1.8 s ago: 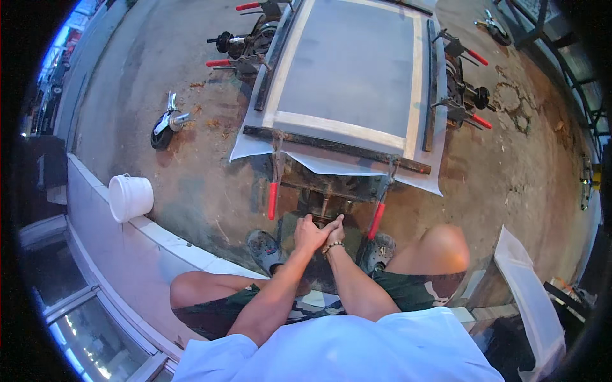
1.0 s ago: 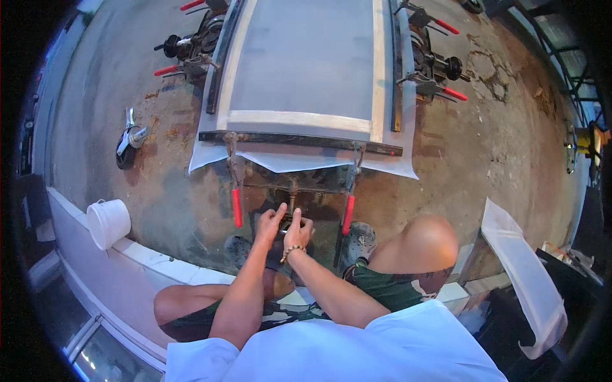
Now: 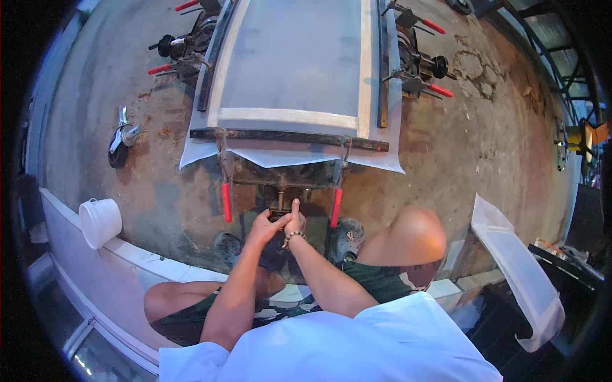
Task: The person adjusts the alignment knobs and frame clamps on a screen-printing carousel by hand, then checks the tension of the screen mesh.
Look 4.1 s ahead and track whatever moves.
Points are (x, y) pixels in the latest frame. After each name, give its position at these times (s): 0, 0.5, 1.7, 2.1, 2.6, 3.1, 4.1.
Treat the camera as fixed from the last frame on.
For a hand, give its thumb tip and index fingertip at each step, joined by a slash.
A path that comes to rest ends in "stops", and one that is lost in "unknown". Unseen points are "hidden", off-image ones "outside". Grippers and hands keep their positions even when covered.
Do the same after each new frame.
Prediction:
left hand: (288, 214)/(278, 214) (279, 207)/(274, 223) (277, 209)/(273, 225) (279, 204)/(269, 216) (282, 197)/(268, 213) (283, 201)/(271, 216) (286, 202)/(271, 217)
right hand: (297, 199)/(288, 214) (289, 207)/(287, 220) (288, 210)/(285, 222) (277, 206)/(287, 215) (341, 105)/(339, 83) (313, 100)/(311, 73) (269, 59)/(280, 37)

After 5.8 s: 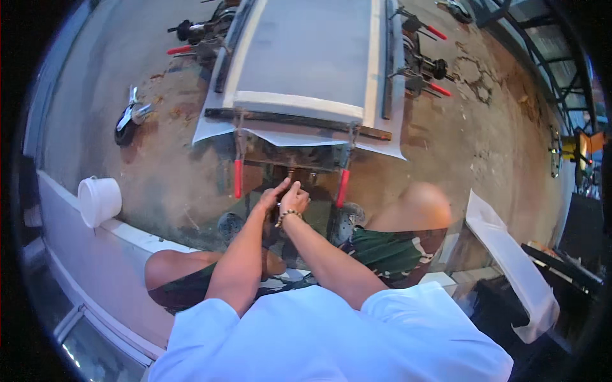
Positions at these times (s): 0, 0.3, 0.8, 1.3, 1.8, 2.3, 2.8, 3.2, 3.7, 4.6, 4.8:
left hand: (286, 182)/(293, 195) (286, 184)/(285, 193) (297, 185)/(281, 193) (293, 187)/(276, 195) (296, 184)/(280, 194) (294, 185)/(279, 197) (290, 186)/(281, 198) (280, 185)/(286, 193) (287, 184)/(284, 196) stops
right hand: (295, 180)/(297, 191) (301, 185)/(298, 195) (308, 185)/(293, 197) (308, 183)/(289, 193) (308, 181)/(291, 193) (306, 182)/(296, 198) (299, 181)/(292, 199) (293, 183)/(293, 196) (295, 184)/(296, 196) (308, 179)/(292, 190) (297, 184)/(296, 197)

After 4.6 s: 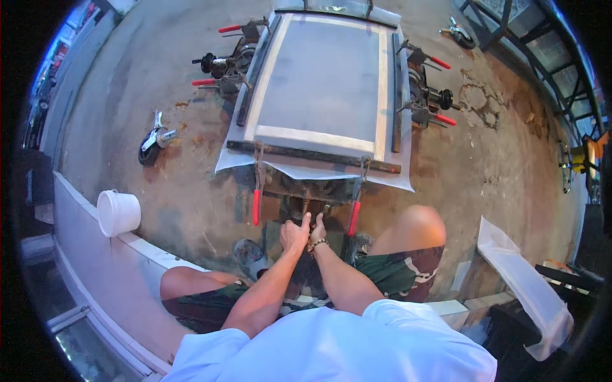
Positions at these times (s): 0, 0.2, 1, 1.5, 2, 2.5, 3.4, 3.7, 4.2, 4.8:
black metal tensioning handwheel: (306, 232) (297, 230) (290, 228) (291, 225) (298, 226) (311, 228) (298, 229) (295, 235) (301, 226) (300, 225)
left hand: (308, 214)/(294, 225) (299, 212)/(295, 221) (298, 214)/(297, 223) (299, 212)/(301, 223) (308, 212)/(293, 218) (316, 212)/(299, 223) (301, 210)/(304, 221) (299, 220)/(293, 234) (302, 208)/(307, 222) (297, 206)/(300, 218)
right hand: (322, 210)/(307, 220) (312, 213)/(310, 227) (307, 210)/(304, 220) (303, 210)/(303, 222) (313, 207)/(310, 222) (324, 207)/(313, 217) (312, 209)/(313, 223) (305, 210)/(300, 228) (316, 208)/(314, 221) (317, 209)/(312, 221)

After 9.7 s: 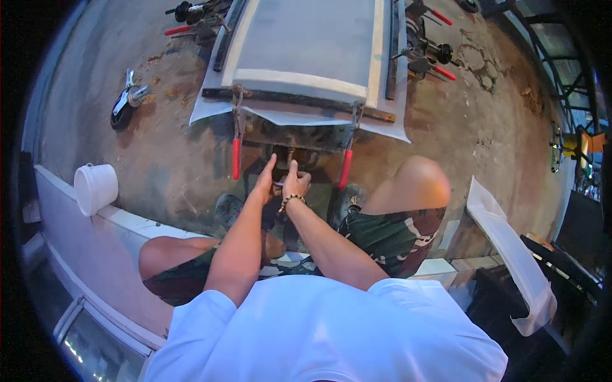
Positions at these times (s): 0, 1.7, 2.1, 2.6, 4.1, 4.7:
black metal tensioning handwheel: (280, 181) (284, 184) (293, 183) (286, 184) (284, 183) (281, 181)
left hand: (278, 156)/(285, 169) (279, 156)/(273, 174) (283, 161)/(279, 174) (282, 162)/(278, 175) (267, 153)/(272, 163) (275, 158)/(270, 171)
right hand: (299, 161)/(297, 175) (310, 160)/(296, 169) (312, 161)/(296, 168) (303, 162)/(293, 178) (287, 154)/(282, 166) (284, 157)/(279, 175)

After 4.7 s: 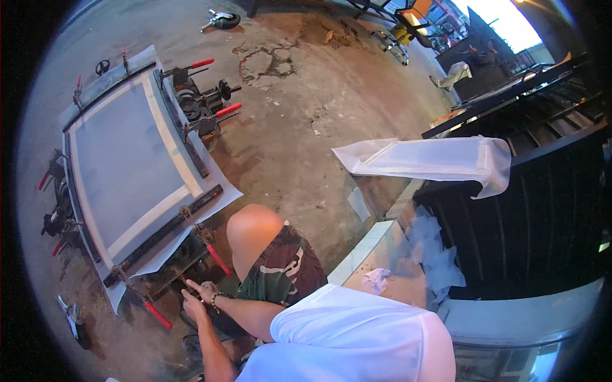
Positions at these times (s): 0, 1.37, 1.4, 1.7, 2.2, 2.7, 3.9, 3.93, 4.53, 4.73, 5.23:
left hand: (182, 288)/(191, 298) (142, 231)/(134, 227) (138, 228)/(129, 223) (132, 208)/(114, 197) (131, 205)/(113, 195) (134, 203)/(114, 191) (165, 262)/(163, 268) (169, 265)/(168, 273) (184, 287)/(200, 288) (193, 285)/(202, 293) (194, 287)/(195, 297)
right hand: (186, 282)/(199, 295) (156, 195)/(154, 183) (157, 195)/(154, 182) (151, 201)/(144, 177) (149, 202)/(142, 177) (112, 175)/(108, 148) (178, 265)/(189, 269) (184, 271)/(195, 275) (202, 274)/(214, 287) (203, 273)/(208, 288) (202, 276)/(214, 285)

